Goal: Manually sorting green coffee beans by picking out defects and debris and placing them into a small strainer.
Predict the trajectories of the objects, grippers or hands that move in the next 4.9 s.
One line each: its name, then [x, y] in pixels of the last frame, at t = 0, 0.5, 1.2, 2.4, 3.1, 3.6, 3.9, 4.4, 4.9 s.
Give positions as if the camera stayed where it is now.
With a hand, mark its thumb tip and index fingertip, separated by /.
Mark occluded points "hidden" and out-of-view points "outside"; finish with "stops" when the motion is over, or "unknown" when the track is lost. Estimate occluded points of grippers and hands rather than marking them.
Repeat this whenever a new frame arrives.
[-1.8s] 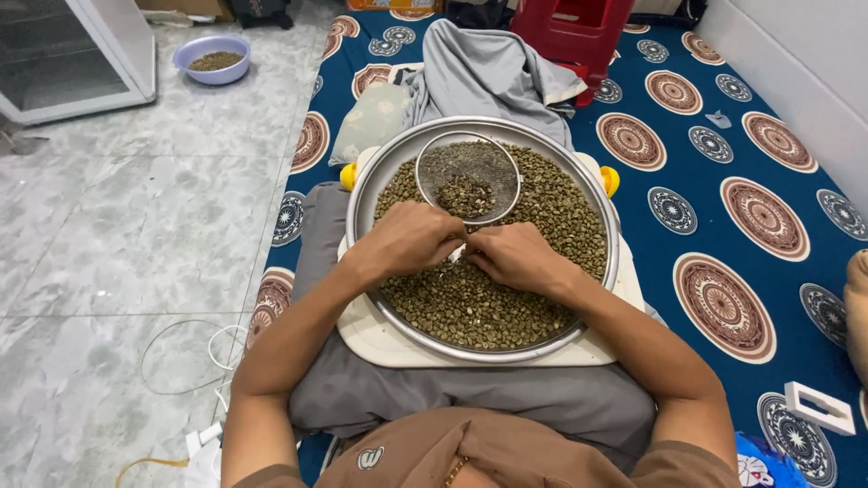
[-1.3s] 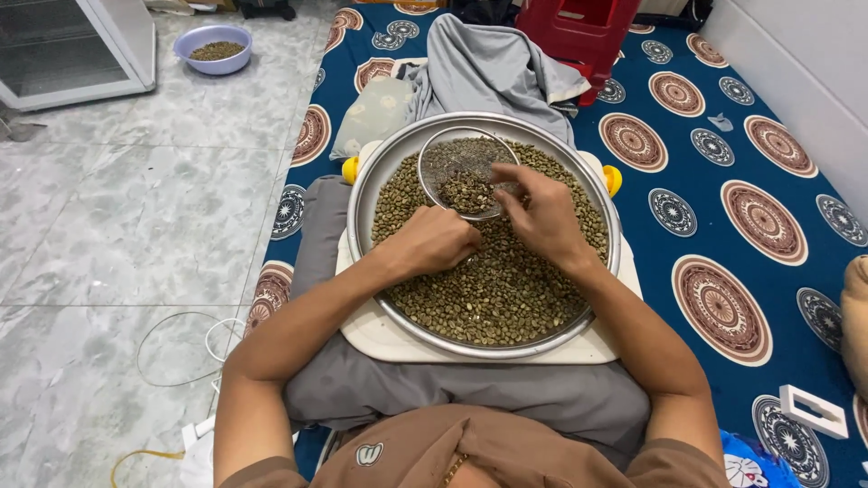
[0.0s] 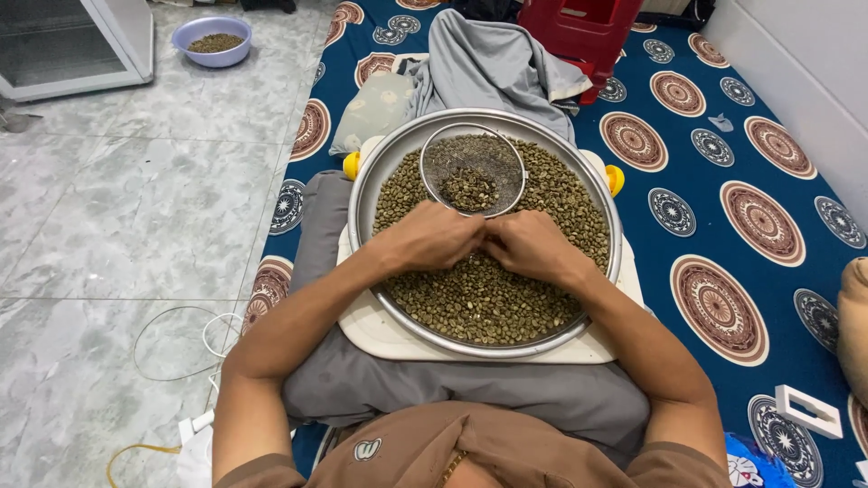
left hand: [471, 236]/[469, 233] [454, 233]/[455, 233] [444, 255]/[444, 254] [441, 248]/[438, 247] [454, 263]/[456, 262] [439, 243]/[442, 248] [444, 251]/[447, 257] [449, 247]/[447, 253] [450, 238]/[452, 251]
right hand: [490, 246]/[487, 242] [482, 253]/[480, 250] [485, 214]/[478, 208] [477, 245]/[484, 240] [485, 233]/[475, 223] [474, 264]/[474, 261] [473, 260]/[477, 256] [486, 220]/[479, 215] [474, 270]/[475, 266]

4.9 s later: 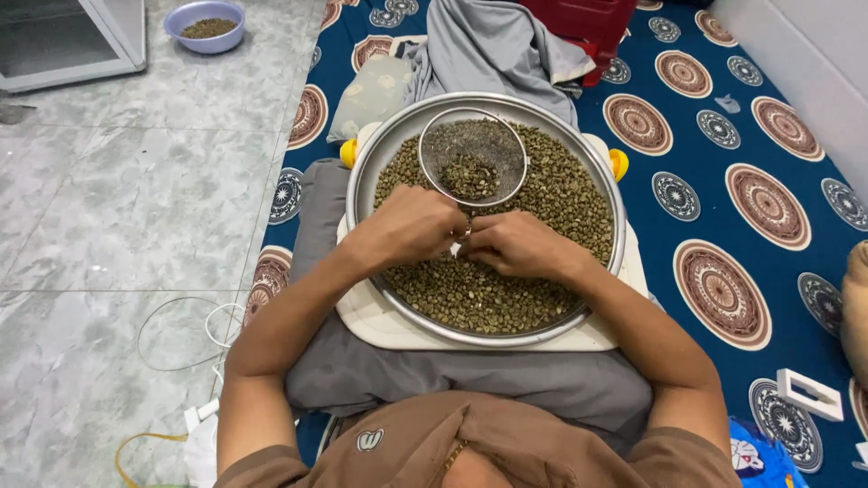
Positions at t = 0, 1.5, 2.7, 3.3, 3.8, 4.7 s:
left hand: [449, 226]/[451, 239] [439, 244]/[432, 247] [431, 234]/[430, 238] [438, 237]/[435, 239] [450, 202]/[446, 203] [444, 255]/[438, 254]
right hand: [474, 259]/[475, 255] [482, 247]/[482, 241] [486, 216]/[485, 213] [478, 236]/[472, 232] [458, 255]/[459, 254] [476, 239]/[467, 238]

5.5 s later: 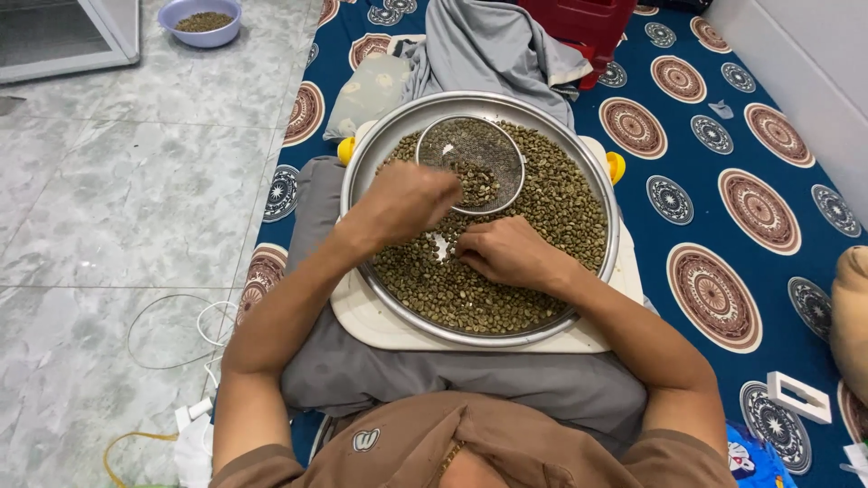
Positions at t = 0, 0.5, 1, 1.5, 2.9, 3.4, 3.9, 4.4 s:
left hand: [454, 190]/[454, 194] [444, 243]/[442, 245] [458, 197]/[459, 196] [447, 251]/[447, 252] [445, 233]/[447, 235] [429, 243]/[426, 246] [442, 225]/[442, 228] [453, 231]/[452, 238]
right hand: [466, 259]/[469, 255] [484, 214]/[476, 209] [463, 258]/[463, 252] [471, 243]/[474, 238] [471, 254]/[471, 249] [489, 194]/[481, 185] [479, 254]/[475, 251] [481, 250]/[478, 249]

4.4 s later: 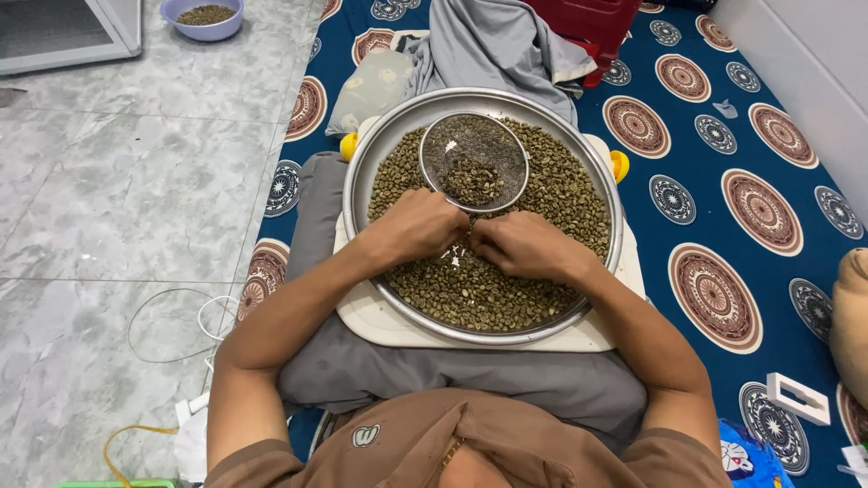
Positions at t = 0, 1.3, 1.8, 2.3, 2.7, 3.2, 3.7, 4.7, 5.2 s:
left hand: [455, 228]/[454, 236] [440, 239]/[444, 238] [455, 230]/[451, 229] [443, 240]/[442, 239] [431, 284]/[434, 265] [458, 241]/[461, 239] [438, 260]/[446, 267] [459, 188]/[459, 185] [439, 269]/[440, 271]
right hand: [484, 248]/[480, 247] [479, 248]/[484, 242] [481, 249]/[484, 245] [480, 251]/[475, 244] [467, 291]/[463, 274] [492, 249]/[492, 243] [470, 275]/[468, 276] [470, 261]/[468, 252] [478, 234]/[476, 233]

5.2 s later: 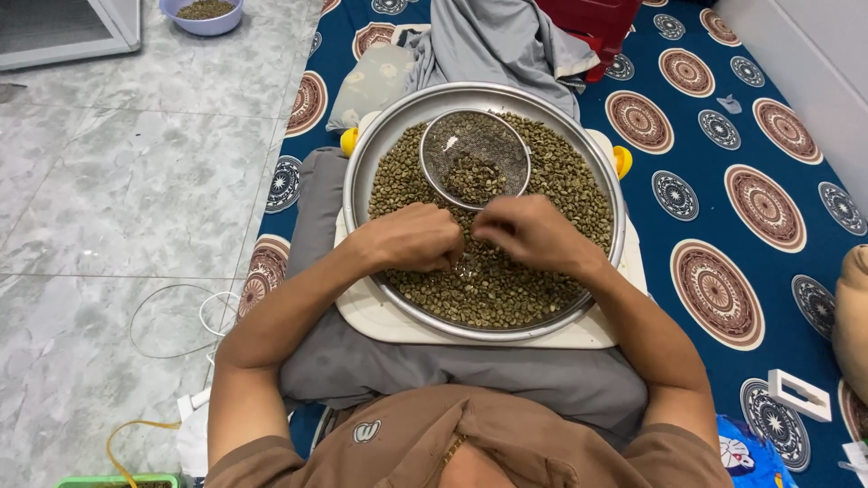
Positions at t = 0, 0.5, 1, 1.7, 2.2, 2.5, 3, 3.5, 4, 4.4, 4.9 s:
left hand: [441, 266]/[442, 267] [441, 267]/[438, 264] [438, 258]/[430, 258] [453, 230]/[447, 234] [428, 278]/[439, 262] [450, 247]/[450, 248] [449, 230]/[472, 220] [453, 230]/[472, 232] [451, 246]/[460, 245] [452, 251]/[458, 242] [461, 301]/[473, 278]
right hand: [480, 231]/[478, 230] [499, 263]/[498, 259] [493, 243]/[489, 241] [480, 245]/[476, 243] [481, 266]/[486, 260] [495, 258]/[499, 252] [495, 253]/[491, 250] [500, 265]/[495, 263] [509, 278]/[505, 281] [500, 287]/[502, 288] [501, 198]/[495, 191]

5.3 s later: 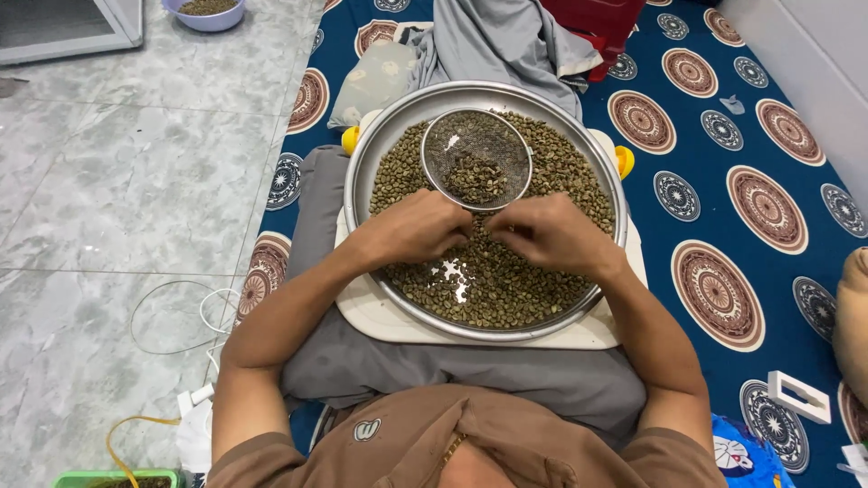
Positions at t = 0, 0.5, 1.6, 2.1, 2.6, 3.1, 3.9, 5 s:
left hand: [458, 240]/[464, 238] [464, 250]/[477, 249] [469, 250]/[468, 250] [450, 247]/[455, 251] [446, 269]/[451, 271] [448, 254]/[453, 256] [469, 199]/[479, 193] [453, 246]/[466, 242]
right hand: [500, 233]/[488, 228] [496, 277]/[492, 275] [506, 258]/[502, 260] [500, 256]/[498, 260] [484, 244]/[477, 242] [474, 258]/[479, 257] [499, 210]/[493, 200] [497, 254]/[495, 248]

